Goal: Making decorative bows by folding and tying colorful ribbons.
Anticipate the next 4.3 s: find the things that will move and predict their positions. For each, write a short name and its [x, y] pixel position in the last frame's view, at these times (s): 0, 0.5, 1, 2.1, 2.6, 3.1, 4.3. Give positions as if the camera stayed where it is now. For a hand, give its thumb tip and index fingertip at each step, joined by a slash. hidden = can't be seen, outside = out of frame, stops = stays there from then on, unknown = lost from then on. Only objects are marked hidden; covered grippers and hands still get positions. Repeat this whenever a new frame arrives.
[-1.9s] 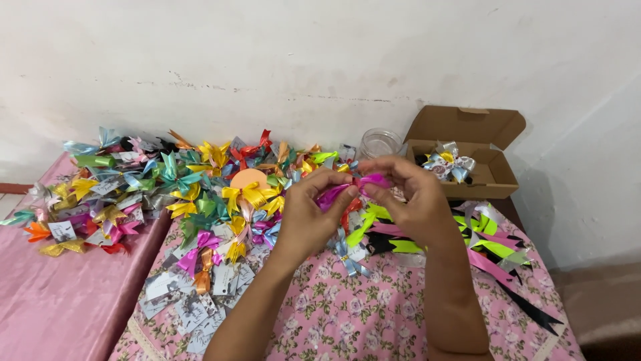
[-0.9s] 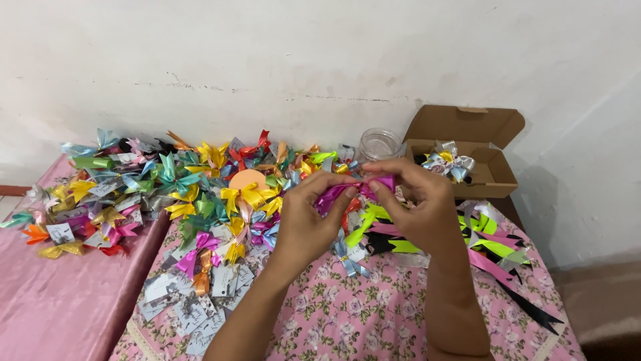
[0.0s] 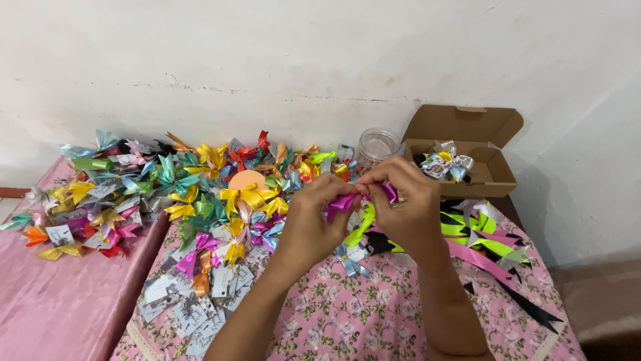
magenta satin ribbon bow: [361, 196] [353, 187] [352, 182] [345, 182] [337, 172] [344, 177] [360, 188]
left hand: [356, 204]/[360, 189] [348, 190]/[350, 181] [346, 182]/[350, 173] [354, 187]/[348, 179] [340, 170]/[336, 166] [345, 180]/[346, 173] [369, 198]/[364, 179]
right hand: [359, 177]/[360, 186] [363, 191]/[366, 184] [362, 183]/[365, 179] [356, 198]/[362, 178] [346, 194]/[353, 163] [346, 192]/[355, 185] [364, 181]/[365, 177]

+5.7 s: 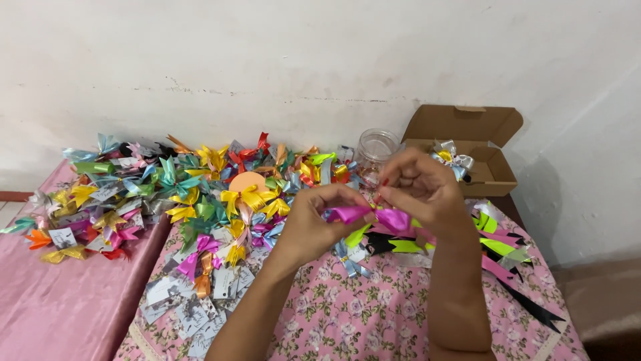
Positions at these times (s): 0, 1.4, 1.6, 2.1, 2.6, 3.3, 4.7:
magenta satin ribbon bow: [372, 214] [335, 169] [346, 173] [346, 174] [340, 174] [345, 176] [336, 168]
left hand: [371, 221]/[370, 203] [338, 175]/[327, 169] [347, 181]/[340, 169] [344, 184]/[345, 173] [336, 178]/[340, 172] [349, 183]/[345, 170] [338, 174]/[335, 165]
right hand: [384, 191]/[385, 177] [340, 207]/[346, 150] [357, 176]/[354, 160] [346, 176]/[349, 148] [351, 177]/[353, 159] [357, 173]/[357, 166] [333, 206]/[332, 188]

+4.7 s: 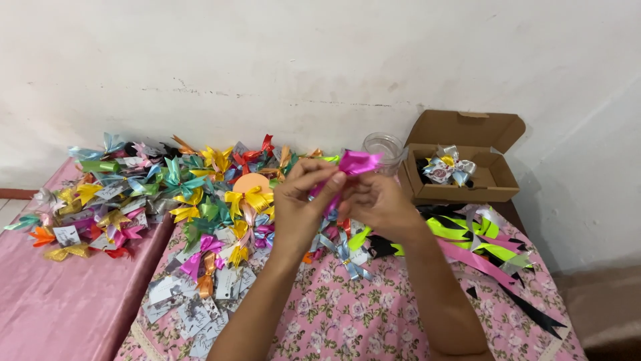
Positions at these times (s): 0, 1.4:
magenta satin ribbon bow: [344, 170] [360, 181]
left hand: [345, 176]/[343, 167] [356, 202]/[353, 175]
right hand: [339, 208]/[338, 190] [367, 183]/[370, 175]

